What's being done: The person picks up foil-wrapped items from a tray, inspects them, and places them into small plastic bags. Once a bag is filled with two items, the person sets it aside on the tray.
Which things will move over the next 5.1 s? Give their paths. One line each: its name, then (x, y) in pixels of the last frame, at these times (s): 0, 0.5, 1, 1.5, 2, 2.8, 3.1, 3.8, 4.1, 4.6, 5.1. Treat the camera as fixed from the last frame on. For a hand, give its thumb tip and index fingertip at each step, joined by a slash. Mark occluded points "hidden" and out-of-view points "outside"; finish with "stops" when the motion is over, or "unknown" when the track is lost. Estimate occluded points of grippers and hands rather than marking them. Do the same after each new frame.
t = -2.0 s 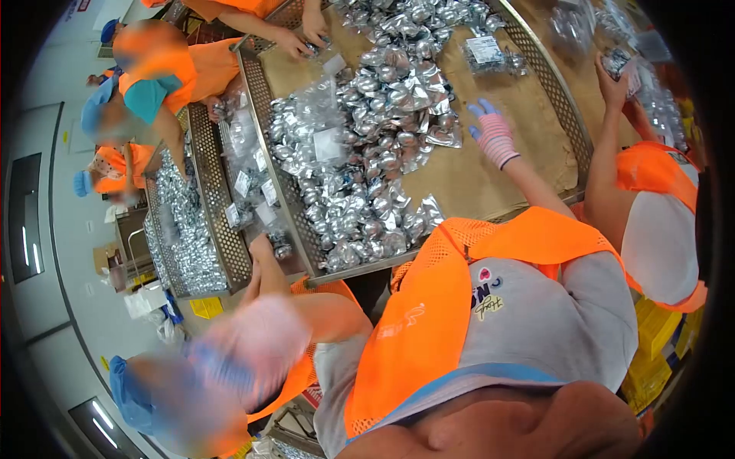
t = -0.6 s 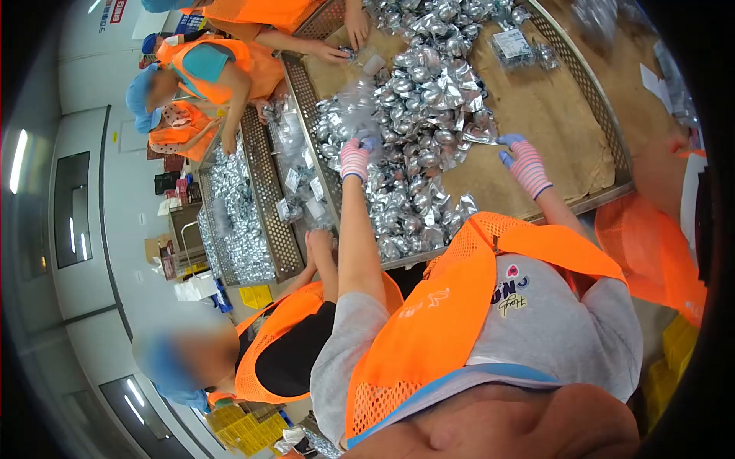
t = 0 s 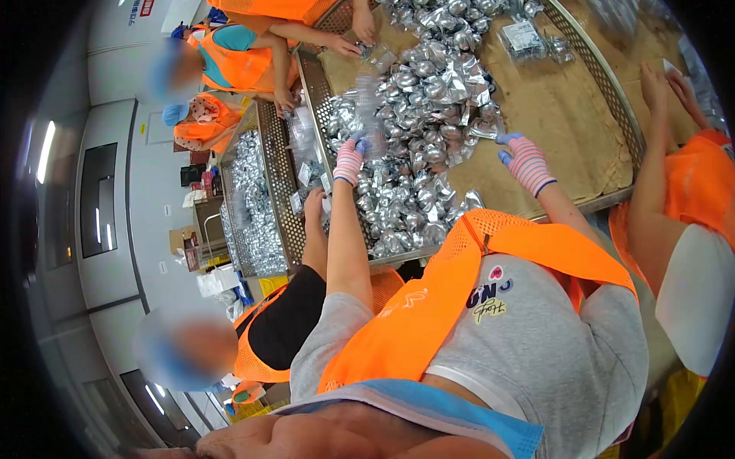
clear plastic package with white label: hidden hidden hidden (365, 141) (332, 143) (502, 116) (499, 127) stops
stack of clear plastic packages: (365, 106) (369, 108) (372, 120) (360, 117) (349, 125) stops
silver foil-wrapped item: hidden hidden hidden hidden hidden (458, 149) (475, 139) (465, 157) (464, 167) stops
left hand: (363, 143)/(365, 131) (367, 146)/(371, 132) (360, 140)/(356, 130) (344, 155)/(338, 156) (305, 135)/(308, 125) (449, 217)/(450, 201) (454, 209)/(453, 192) (474, 172)/(468, 161) (466, 179)/(462, 160) (468, 180)/(453, 153) (464, 182)/(452, 158)
right hand: (503, 158)/(500, 146) (503, 159)/(500, 148) (503, 159)/(500, 149) (502, 160)/(500, 150) (490, 154)/(487, 136) (524, 107)/(530, 96) (475, 129)/(488, 115) (470, 154)/(472, 136) (461, 173)/(458, 157) (464, 185)/(452, 140) (467, 185)/(460, 146)

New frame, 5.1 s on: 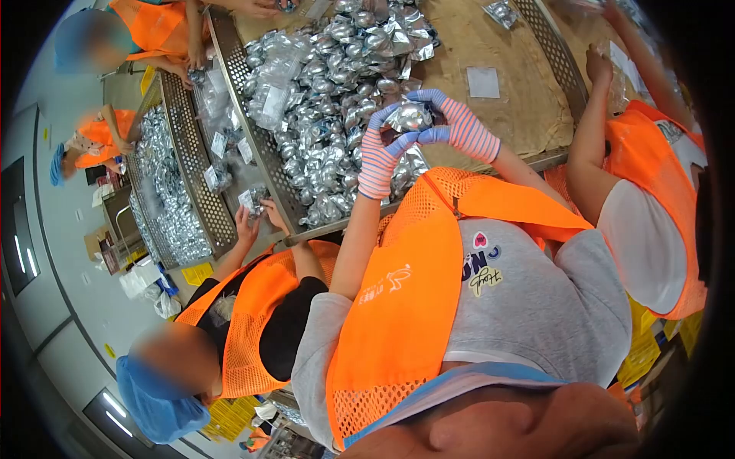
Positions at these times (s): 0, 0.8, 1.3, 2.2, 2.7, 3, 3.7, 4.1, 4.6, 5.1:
clear plastic package with white label: (483, 90) (483, 90) (483, 90) (483, 90) (483, 90) (483, 90) (441, 73) (452, 74) (463, 77) (463, 77)
silver foil-wrapped item: (409, 117) (436, 119) (475, 116) (462, 77) (466, 94) (465, 97) (465, 106) (464, 106) stops
left hand: (415, 137)/(399, 110) (412, 107)/(414, 97) (456, 124)/(445, 101) (465, 137)/(459, 112) (483, 134)/(471, 121) (484, 133)/(471, 121) (487, 136)/(477, 123) (484, 138)/(475, 130) (470, 151)/(471, 134) (377, 121)/(361, 99)
right hand: (421, 140)/(410, 97) (444, 139)/(439, 103) (467, 137)/(472, 107) (460, 86)/(467, 69) (465, 104)/(473, 89) (468, 102)/(472, 92) (477, 110)/(473, 100) (473, 102)/(470, 98) (472, 118)/(464, 89) (454, 109)/(452, 80)

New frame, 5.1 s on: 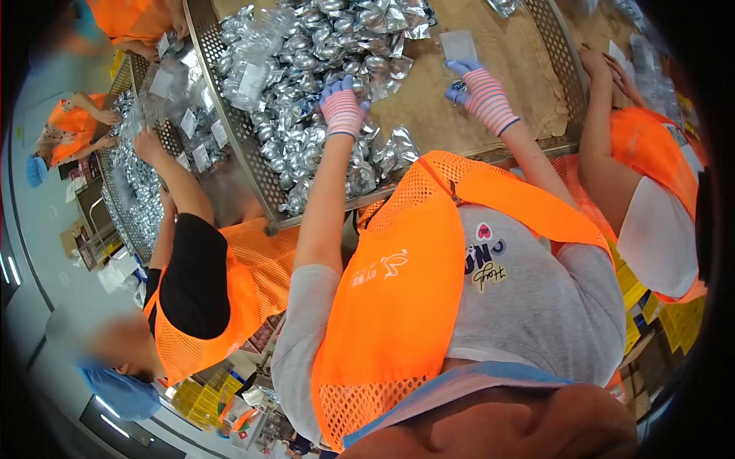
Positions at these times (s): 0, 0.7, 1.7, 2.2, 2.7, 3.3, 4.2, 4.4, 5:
silver foil-wrapped item: hidden (360, 105) (408, 114) (429, 126) (423, 108) (503, 92) (473, 85) (470, 83) (468, 81)
left hand: (364, 101)/(348, 77) (362, 117)/(345, 102) (403, 139)/(387, 113) (409, 150)/(411, 142) (399, 115)/(399, 106) (465, 133)/(483, 120) (455, 137)/(481, 118) (453, 141)/(480, 118) (425, 138)/(434, 126)
right hand: (451, 93)/(450, 62) (401, 120)/(396, 95) (419, 129)/(404, 102) (457, 144)/(420, 113) (434, 129)/(425, 93) (496, 99)/(501, 85) (483, 88)/(472, 70) (481, 85)/(477, 71) (472, 88)/(473, 64)

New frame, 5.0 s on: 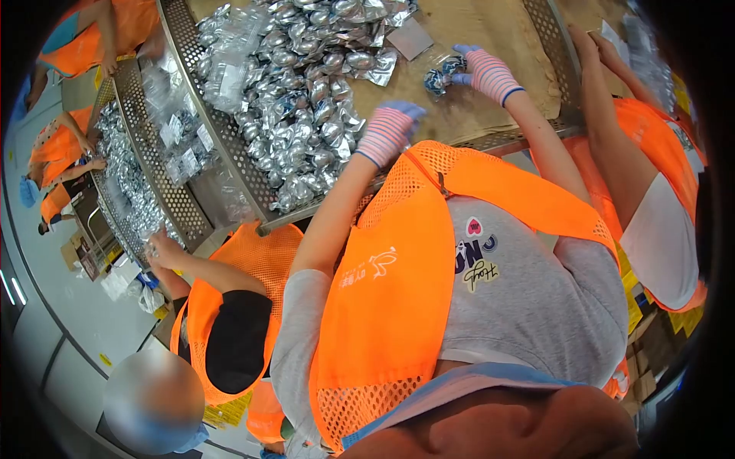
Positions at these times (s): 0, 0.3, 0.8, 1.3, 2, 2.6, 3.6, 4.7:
silver foil-wrapped item: hidden (354, 56) (367, 84) (407, 99) (409, 118) (436, 107) (444, 93) (447, 101)
left hand: (412, 127)/(420, 115) (362, 68)/(369, 54) (349, 85)/(360, 83) (401, 119)/(391, 84) (389, 127)/(387, 111) (425, 119)/(427, 77) (417, 99)/(442, 77) (332, 173)/(328, 150)
right hand: (458, 73)/(458, 48) (454, 64)/(454, 40) (411, 92)/(412, 71) (406, 115)/(406, 88) (419, 136)/(402, 105) (438, 123)/(429, 92) (454, 104)/(450, 98) (451, 92)/(443, 78)

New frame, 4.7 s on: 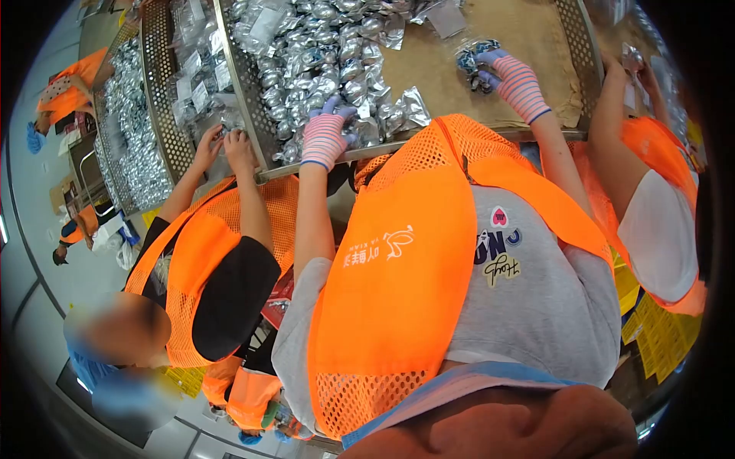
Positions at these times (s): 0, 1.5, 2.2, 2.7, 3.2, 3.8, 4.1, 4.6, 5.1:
clear plastic package with white label: (454, 31) (454, 31) (454, 31) (454, 31) (452, 28) (461, 43) (468, 57) (453, 56) (452, 59)
silver foil-wrapped item: (338, 111) (433, 71) (524, 69) (495, 72) (478, 70) hidden hidden hidden hidden
left hand: (348, 132)/(349, 108) (433, 95)/(419, 58) (464, 92)/(468, 58) (459, 101)/(487, 87) (441, 91)/(467, 81) (461, 52)/(466, 21) (462, 72)/(472, 38) (443, 91)/(467, 66) (443, 90)/(467, 70)
right hand: (486, 75)/(480, 60) (439, 92)/(428, 57) (513, 84)/(517, 58) (500, 71)/(500, 65) (482, 70)/(486, 71) (480, 64)/(482, 66) (481, 79)/(488, 63) (483, 92)/(486, 92) (480, 81)/(474, 73)

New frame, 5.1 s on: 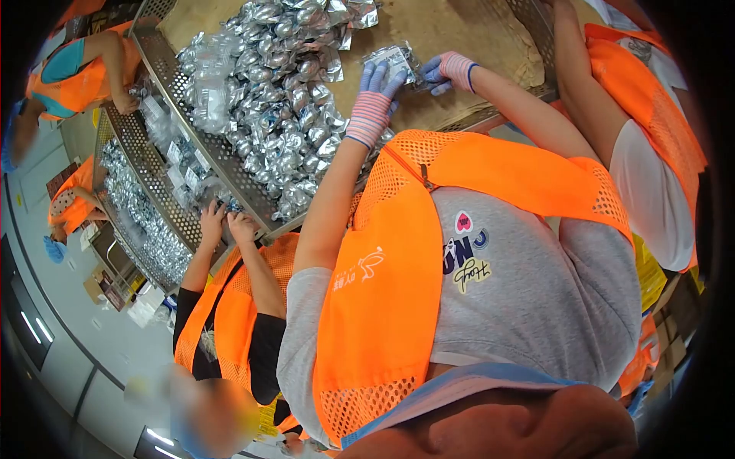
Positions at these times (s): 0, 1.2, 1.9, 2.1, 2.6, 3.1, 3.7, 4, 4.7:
left hand: (392, 104)/(405, 76) (391, 101)/(409, 79) (399, 77)/(355, 61) (397, 80)/(356, 65) (363, 86)/(365, 84) (368, 85)/(364, 85) (397, 88)/(399, 89) (389, 92)/(379, 86) (387, 83)/(377, 79)
right hand: (424, 78)/(416, 73) (424, 86)/(420, 77) (423, 85)/(420, 79) (412, 73)/(413, 75) (411, 69)/(413, 72) (411, 70)/(413, 72) (415, 64)/(416, 67) stops

